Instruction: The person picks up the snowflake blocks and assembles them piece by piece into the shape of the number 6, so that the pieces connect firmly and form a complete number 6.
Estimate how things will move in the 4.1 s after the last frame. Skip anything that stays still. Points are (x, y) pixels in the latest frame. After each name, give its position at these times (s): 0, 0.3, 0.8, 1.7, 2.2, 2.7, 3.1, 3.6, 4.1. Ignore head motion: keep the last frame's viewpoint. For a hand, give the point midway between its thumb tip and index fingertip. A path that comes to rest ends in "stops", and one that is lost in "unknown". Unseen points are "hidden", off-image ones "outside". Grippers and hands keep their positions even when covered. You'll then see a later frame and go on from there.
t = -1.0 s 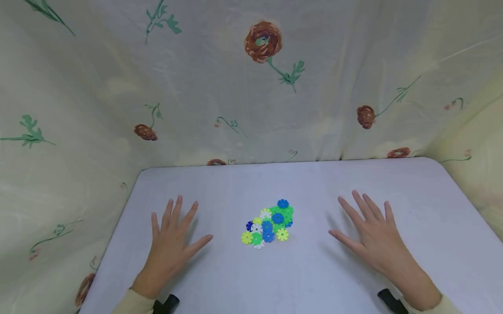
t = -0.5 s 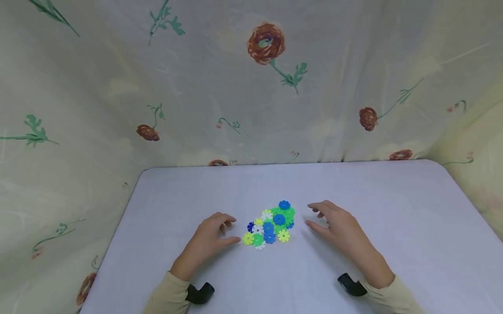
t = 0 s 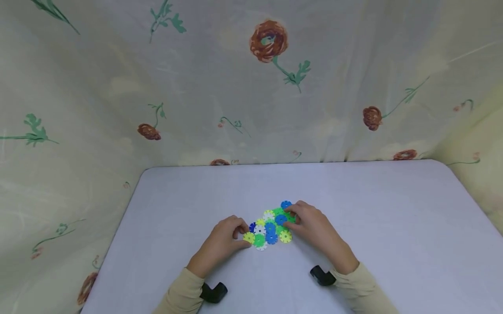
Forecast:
yellow snowflake block: (249, 238) (247, 235) (249, 224) (255, 220) (256, 223) stops
blue snowflake block: (281, 220) (280, 220) (284, 222) (271, 219) (268, 223) (268, 224) (267, 225) stops
left hand: (255, 234) (255, 232) (254, 220) (258, 211) (261, 215) stops
right hand: (287, 215) (284, 216) (286, 218) (279, 217) (276, 222) (277, 223) (275, 224) stops

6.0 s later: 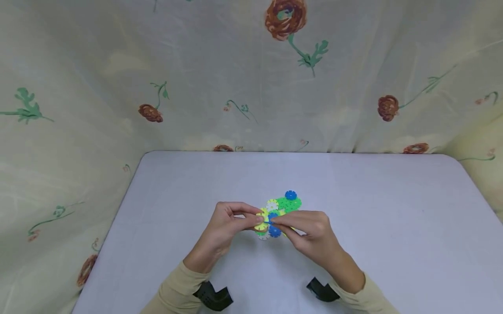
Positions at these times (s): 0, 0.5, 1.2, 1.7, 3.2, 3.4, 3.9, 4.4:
yellow snowflake block: (262, 222) (261, 213) (260, 208) (260, 208) (262, 213) (263, 215) (261, 211) (259, 201)
blue snowflake block: (270, 222) (271, 216) (271, 209) (272, 208) (274, 214) (274, 216) (270, 215) (267, 208)
yellow snowflake block: (289, 233) (289, 233) (289, 233) (289, 231) (286, 213) (284, 216) (280, 216) (275, 216)
right hand: (277, 221) (278, 214) (286, 216) (290, 228) (289, 211) (287, 213) (283, 215) (279, 217)

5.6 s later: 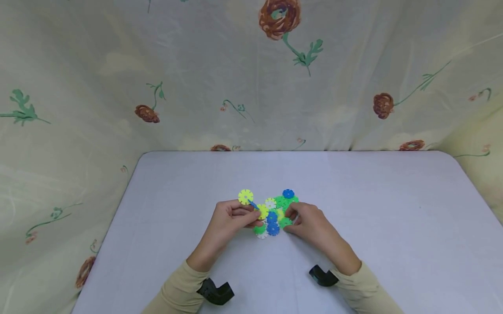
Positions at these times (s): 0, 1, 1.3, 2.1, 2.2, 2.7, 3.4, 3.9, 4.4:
green snowflake block: (286, 223) (275, 212) (275, 214) (272, 216) (271, 213) stops
green snowflake block: hidden hidden hidden hidden hidden (289, 208) (285, 207) (282, 210) (276, 214)
right hand: (289, 219) (280, 211) (279, 212) (276, 212) (280, 209) (293, 204) (290, 205) (286, 205) (284, 208)

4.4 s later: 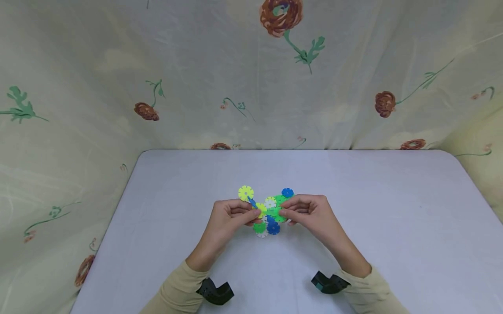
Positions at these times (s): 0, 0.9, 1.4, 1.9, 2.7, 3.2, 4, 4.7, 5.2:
yellow snowflake block: (246, 194) (261, 184) (265, 179) (256, 169) (255, 168) (256, 170) (260, 170) (252, 165) (251, 165)
blue snowflake block: (252, 202) (259, 195) (262, 189) (252, 179) (252, 177) (252, 179) (256, 180) (248, 176) (248, 175)
yellow snowflake block: (261, 210) (257, 206) (258, 200) (249, 189) (248, 187) (248, 189) (251, 189) (245, 186) (244, 185)
green snowflake block: (269, 212) (263, 216) (263, 210) (254, 199) (252, 197) (253, 199) (255, 200) (249, 197) (249, 196)
green snowflake block: (277, 213) (269, 223) (267, 218) (260, 208) (256, 206) (259, 209) (260, 211) (255, 205) (254, 204)
blue snowflake block: (273, 229) (273, 229) (273, 229) (273, 226) (273, 214) (271, 211) (268, 216) (265, 210) (264, 209)
right hand: (284, 208) (276, 217) (275, 212) (275, 221) (276, 212) (276, 212) (274, 215) (285, 209) (274, 201)

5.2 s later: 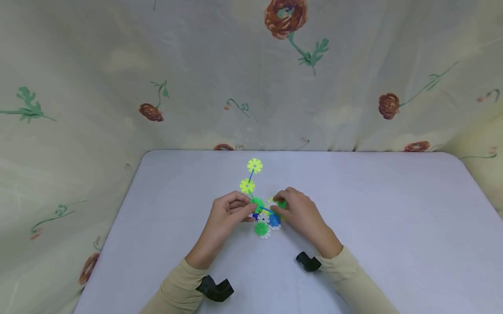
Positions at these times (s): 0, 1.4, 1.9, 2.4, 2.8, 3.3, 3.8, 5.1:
white snowflake block: (272, 202) (280, 208) (281, 210) (280, 211) (278, 212) stops
right hand: (277, 202) (284, 204) (284, 206) (283, 208) (281, 208) (280, 208) (278, 214) (278, 214)

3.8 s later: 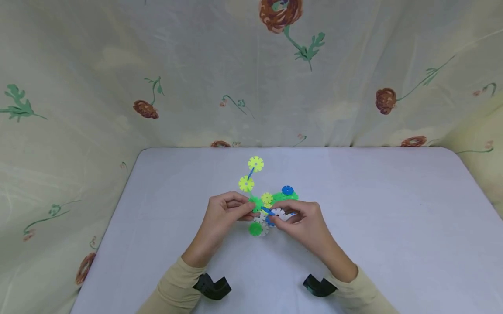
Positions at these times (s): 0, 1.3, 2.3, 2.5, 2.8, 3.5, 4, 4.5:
yellow snowflake block: (255, 164) (251, 165) (252, 168) (250, 169) (245, 169) (242, 168) (241, 169) (239, 163)
blue snowflake block: (251, 174) (247, 176) (249, 180) (247, 181) (242, 180) (240, 180) (240, 181) (237, 175)
yellow snowflake block: (246, 183) (244, 185) (248, 190) (244, 192) (240, 192) (240, 192) (240, 193) (235, 186)
left hand: (257, 201) (259, 203) (266, 207) (264, 212) (263, 208) (261, 207) (262, 207) (256, 204)

